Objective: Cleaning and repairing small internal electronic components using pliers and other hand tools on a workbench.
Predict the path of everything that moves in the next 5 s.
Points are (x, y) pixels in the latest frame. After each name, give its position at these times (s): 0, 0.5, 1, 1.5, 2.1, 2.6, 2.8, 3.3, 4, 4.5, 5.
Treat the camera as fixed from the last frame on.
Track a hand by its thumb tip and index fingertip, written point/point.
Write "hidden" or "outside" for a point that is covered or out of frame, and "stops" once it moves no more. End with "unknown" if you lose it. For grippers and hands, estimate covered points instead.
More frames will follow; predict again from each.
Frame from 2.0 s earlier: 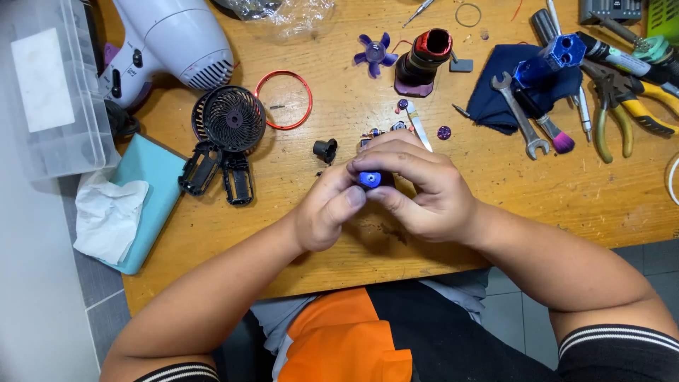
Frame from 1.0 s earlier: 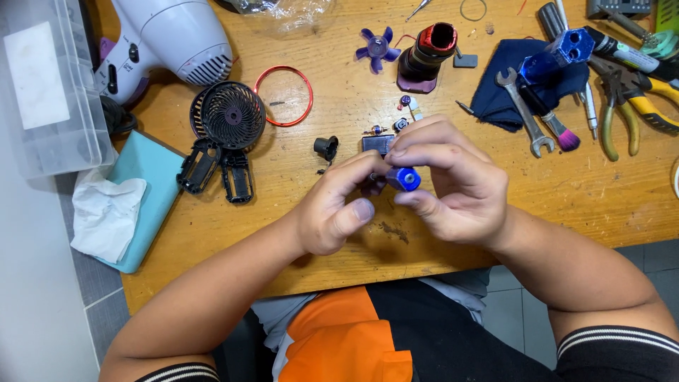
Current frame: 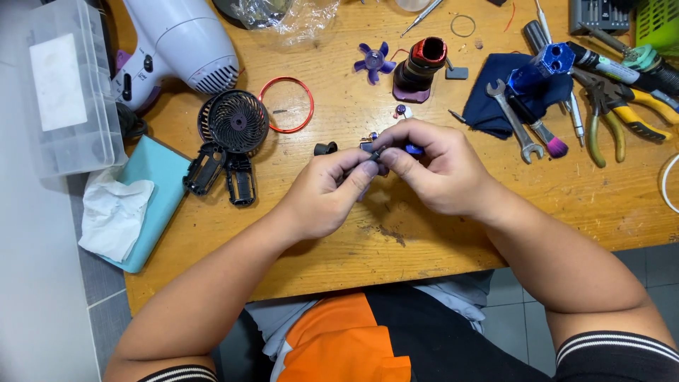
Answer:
small blue metal housing: (414, 150) (523, 69) hidden hidden hidden (516, 56) (504, 66) (474, 92) (433, 128) (421, 133) (401, 164)
silver precision screwdriver handle: (371, 160) (374, 164) (371, 163) (368, 161) (371, 163) (360, 149) (338, 152) (378, 162) (375, 162) (386, 174) (383, 182)
dark pointed screwdriver bit: (379, 152) hidden hidden hidden hidden (453, 73) stops
dark screwdriver bit: (450, 65) (450, 65) (450, 65) (450, 65) hidden hidden hidden (392, 151) (383, 149) (397, 161) hidden
left hand: (374, 167)/(379, 179) (370, 172)/(386, 180) (369, 172)/(382, 180) (367, 169)/(380, 176) (370, 171)/(383, 179) (360, 159)/(378, 163) (368, 162)/(362, 150) (375, 173)/(392, 171) (377, 167)/(393, 166) (386, 185)/(399, 182) (385, 187)/(398, 178)
right hand: (384, 155)/(374, 146) (487, 58)/(486, 60) (465, 90)/(474, 99) (463, 50)/(468, 31) (455, 53)/(461, 56) (498, 41)/(493, 42) (421, 117)/(411, 125) (403, 146)/(389, 141) (426, 141)/(421, 91) (407, 151)/(414, 120) (394, 189)/(404, 146)

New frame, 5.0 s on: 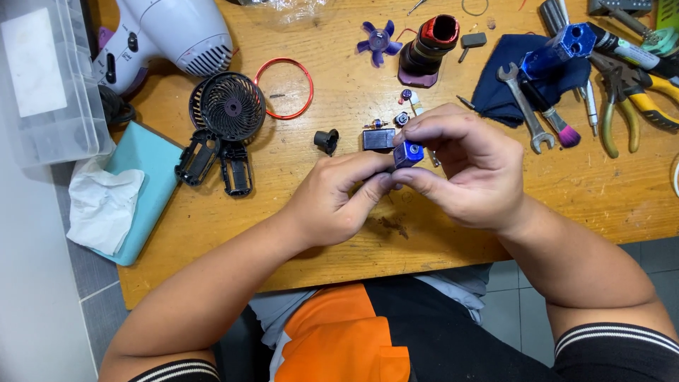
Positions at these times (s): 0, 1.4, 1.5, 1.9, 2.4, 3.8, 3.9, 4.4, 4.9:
small blue metal housing: (408, 154) (388, 135) (387, 134) (385, 135) (401, 148) (390, 193) (389, 194) (382, 197) (384, 201)
silver precision screwdriver handle: (388, 172) (349, 202) (350, 201) (348, 202) (370, 203) hidden hidden hidden hidden
left hand: (391, 178)/(404, 168) (378, 151)/(392, 176) (379, 151)/(390, 176) (377, 149)/(392, 174) (387, 173)/(381, 193) (393, 204)/(402, 183) (395, 203)/(398, 189) (382, 201)/(387, 193) (391, 200)/(396, 199)
right hand: (400, 180)/(413, 134) (395, 120)/(390, 129) (395, 120)/(391, 129) (392, 120)/(390, 127) (397, 162)/(408, 137) (388, 210)/(414, 182) (384, 211)/(416, 189) (375, 223)/(383, 178) (355, 257)/(342, 174)

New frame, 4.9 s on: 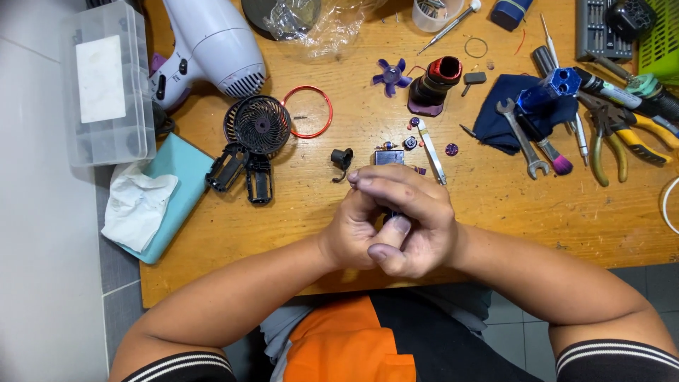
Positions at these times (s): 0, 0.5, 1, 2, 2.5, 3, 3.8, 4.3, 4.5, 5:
large blue hexagonal tube: (548, 90) (548, 90) (548, 90) (548, 90) (551, 91) (624, 108) (426, 203) (422, 206) (448, 202) (469, 173)
left hand: (400, 213)/(405, 211) (405, 220)/(404, 212) (401, 218)/(402, 210) (396, 219)/(398, 209) (407, 229)/(416, 212) (406, 225)/(414, 206) (398, 220)/(400, 199) (393, 220)/(399, 198) (398, 215)/(401, 198) (402, 218)/(410, 199)
right hand: (370, 255)/(361, 184) (372, 249)/(367, 178) (373, 246)/(367, 173) (501, 225)/(498, 118) (539, 105)/(566, 64) (639, 130)/(628, 93) (408, 243)/(431, 181) (402, 244)/(425, 187) (431, 241)/(473, 176) (451, 208)/(502, 151)

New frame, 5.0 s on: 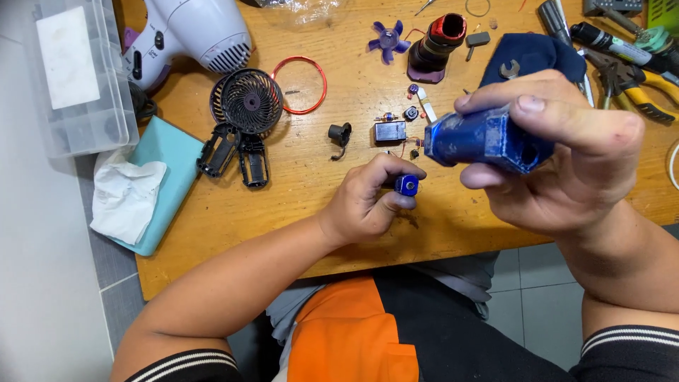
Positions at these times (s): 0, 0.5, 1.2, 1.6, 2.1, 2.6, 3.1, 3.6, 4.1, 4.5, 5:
large blue hexagonal tube: (488, 139) (441, 161) (500, 159) (480, 179) (508, 183) (478, 210) (479, 206) (483, 188) (422, 202) (418, 199) (496, 134)
left hand: (409, 193)/(416, 173) (408, 195)/(405, 184) (403, 192)/(414, 170) (398, 191)/(413, 168) (408, 191)/(415, 168) (416, 190)/(412, 160) (413, 190)/(409, 158) (417, 189)/(409, 160) (394, 185)/(407, 158) (404, 185)/(404, 160) (411, 185)/(407, 159)
right hand: (468, 179)/(529, 110) (420, 199)/(449, 137) (475, 189)/(562, 141) (455, 206)/(519, 163) (484, 221)/(560, 158) (451, 245)/(521, 208) (459, 236)/(523, 204) (469, 216)/(530, 149) (395, 245)/(439, 203) (389, 240)/(425, 197) (487, 165)/(550, 92)

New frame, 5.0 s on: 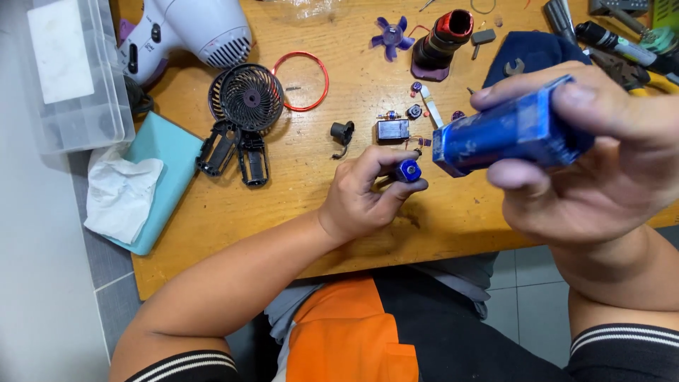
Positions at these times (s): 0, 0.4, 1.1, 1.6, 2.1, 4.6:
small blue metal housing: (407, 171) (407, 171) (407, 172) (408, 175) (408, 178) (380, 149)
large blue hexagonal tube: (509, 133) (474, 156) (488, 153) (443, 168) (568, 24) hidden
navy cloth: (533, 55) (533, 55) (533, 55) (533, 55) (533, 55) (632, 34)
left hand: (414, 184)/(410, 156) (414, 184)/(409, 154) (416, 184)/(412, 156) (412, 185)/(407, 160) (415, 189)/(418, 165) (390, 163)/(396, 151)
right hand: (497, 165)/(568, 89) (459, 198)/(516, 133) (472, 184)/(550, 125) (418, 207)/(452, 158) (571, 16)/outside outside

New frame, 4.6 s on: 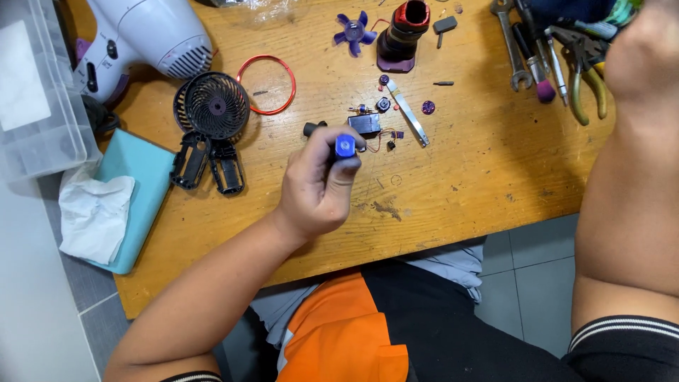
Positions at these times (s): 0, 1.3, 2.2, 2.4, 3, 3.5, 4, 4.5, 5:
small blue metal housing: (345, 146) (314, 205) (279, 179) (271, 200) (308, 185) (322, 183) (353, 170) (383, 197) (380, 197)
large blue hexagonal tube: hidden (418, 166) (477, 115) stops
navy cloth: (571, 11) (343, 184) (334, 182) (338, 209) (362, 195) (362, 193) (374, 196) (340, 174) (340, 174)
left hand: (354, 159)/(362, 146) (326, 221)/(341, 194) (286, 196)/(309, 181) (277, 214)/(299, 202) (315, 194)/(333, 192) (329, 193)/(344, 189) (358, 182)/(371, 164) (383, 210)/(397, 188) (383, 209)/(395, 186)
right hand: outside (439, 167)/(434, 129) (345, 224)/(349, 180) (359, 203)/(363, 183) (406, 210)/(373, 178) (376, 198)/(381, 181) (388, 203)/(369, 184) (380, 198)/(377, 187) (483, 131)/(494, 93)

